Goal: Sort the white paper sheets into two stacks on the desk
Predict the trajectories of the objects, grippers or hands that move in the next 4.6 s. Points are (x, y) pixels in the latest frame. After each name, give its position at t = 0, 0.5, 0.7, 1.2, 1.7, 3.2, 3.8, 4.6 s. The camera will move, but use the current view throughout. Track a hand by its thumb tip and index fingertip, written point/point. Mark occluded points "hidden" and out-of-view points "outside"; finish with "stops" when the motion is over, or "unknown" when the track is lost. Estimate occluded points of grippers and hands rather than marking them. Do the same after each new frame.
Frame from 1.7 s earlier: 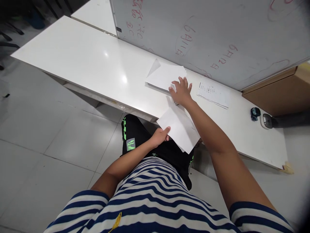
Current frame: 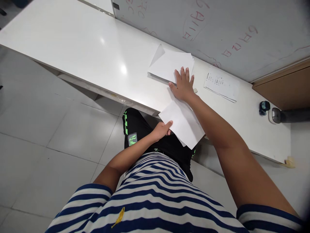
beige stapler: hidden (192, 90) (193, 87) (193, 89) (193, 91) (195, 92) (193, 90) (184, 93)
set of white paper sheets: (182, 124) (181, 120) (183, 118) (184, 119) (185, 122) (181, 118) (183, 120) (185, 120)

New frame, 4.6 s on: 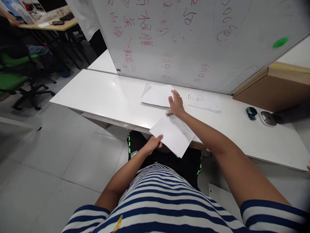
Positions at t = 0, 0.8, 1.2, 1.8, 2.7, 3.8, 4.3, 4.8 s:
beige stapler: (170, 113) (206, 117) (222, 126) stops
set of white paper sheets: (172, 134) (170, 136) (172, 135) (177, 135) (220, 98) (206, 98) (207, 99) (209, 100)
left hand: (163, 134)/(161, 147) (162, 137)/(160, 150) (164, 136)/(162, 149) (170, 137)/(167, 149) (171, 124)/(172, 118) unknown
right hand: (170, 97)/(170, 91) (210, 122)/(210, 116) (221, 131)/(232, 123) (187, 149)/(183, 149) (230, 111)/(230, 112) (215, 108)/(220, 106) (215, 108)/(223, 106) (224, 113)/(236, 107)

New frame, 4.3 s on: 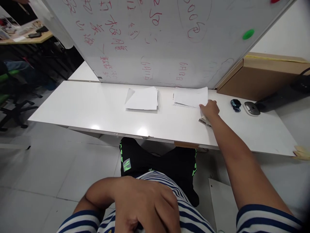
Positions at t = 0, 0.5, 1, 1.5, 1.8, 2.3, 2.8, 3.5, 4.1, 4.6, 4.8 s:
white paper with folded corner: (142, 98) (142, 98) (143, 97) (145, 97) (168, 127) (194, 137) (186, 140) (178, 131) (168, 138) stops
blank white paper sheet: hidden hidden hidden hidden (143, 99) (144, 98) (146, 98) (148, 94) hidden hidden hidden
right hand: (200, 105)/(207, 102) (207, 110)/(217, 103) (208, 122)/(216, 116) (204, 124)/(210, 118) (183, 134)/(176, 129) (198, 150)/(198, 148) (191, 153)/(190, 149) (191, 139)/(190, 137) (182, 127)/(183, 112) (180, 130)/(181, 126) (180, 130)/(180, 125)

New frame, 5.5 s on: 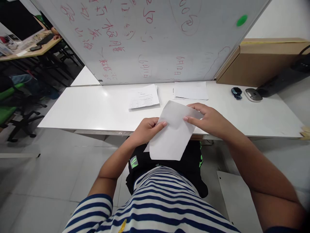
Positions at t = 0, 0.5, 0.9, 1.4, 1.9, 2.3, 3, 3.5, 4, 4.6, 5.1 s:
white paper with folded corner: (173, 131) (176, 136) (176, 136) (176, 135) (176, 136) (179, 138) (177, 138) (169, 128) (160, 126) (118, 152) (124, 143)
left hand: (167, 123)/(164, 131) (172, 129)/(168, 136) (172, 130)/(169, 137) (173, 131)/(170, 138) (173, 131)/(170, 138) (175, 129)/(173, 129) (170, 130)/(165, 136) (161, 122)/(157, 124) (146, 124)/(151, 125) (107, 156)/(112, 159) (111, 144)/(118, 145)
right hand: (185, 117)/(184, 111) (180, 112)/(177, 116) (179, 114)/(178, 119) (179, 114)/(178, 119) (178, 114)/(177, 118) (179, 112)/(177, 115) (173, 109)/(173, 112) (181, 104)/(180, 107) (179, 104)/(177, 106) (147, 107)/(142, 108) (150, 102)/(149, 105)

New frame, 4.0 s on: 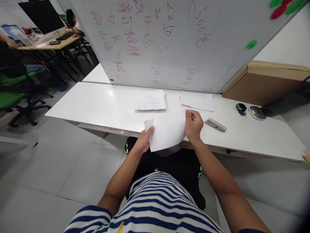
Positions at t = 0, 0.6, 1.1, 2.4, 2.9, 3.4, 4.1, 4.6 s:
white paper with folded corner: (166, 129) (122, 149) (129, 141) (138, 140) hidden hidden (172, 147) (166, 121)
white paper sheet with print: (151, 100) (149, 100) (151, 100) (161, 117) (177, 150) (181, 153) hidden hidden
left hand: (153, 126)/(157, 127) (111, 151)/(115, 155) (117, 140)/(122, 142) (135, 133)/(139, 136) (151, 128)/(162, 133) (163, 137)/(167, 140) (161, 143)/(163, 146) (149, 116)/(152, 118)
right hand: (188, 111)/(185, 112) (154, 110)/(149, 110) (158, 106)/(156, 108) (160, 97)/(166, 101) (164, 130)/(174, 133) (169, 132)/(176, 134) (168, 137)/(165, 127) (185, 122)/(185, 122)

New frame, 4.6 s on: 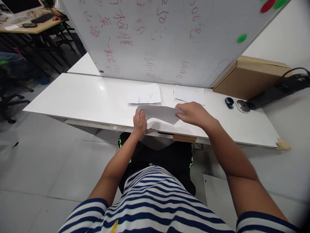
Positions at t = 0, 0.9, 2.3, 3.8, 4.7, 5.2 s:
beige stapler: (206, 118) (206, 118) (206, 118) (180, 117) (175, 119) (173, 120)
white paper with folded corner: (160, 114) (167, 108) (162, 124) (174, 138) (176, 141) (175, 140)
left hand: (143, 109)/(146, 111) (155, 112)/(155, 116) (151, 125)/(150, 126) (170, 136)/(168, 142) (170, 134)/(168, 138) (170, 135)/(170, 139)
right hand: (179, 114)/(178, 114) (171, 113)/(173, 110) (173, 123)/(173, 124) (181, 119)/(178, 117) (178, 121)/(172, 119) (166, 111)/(166, 110)

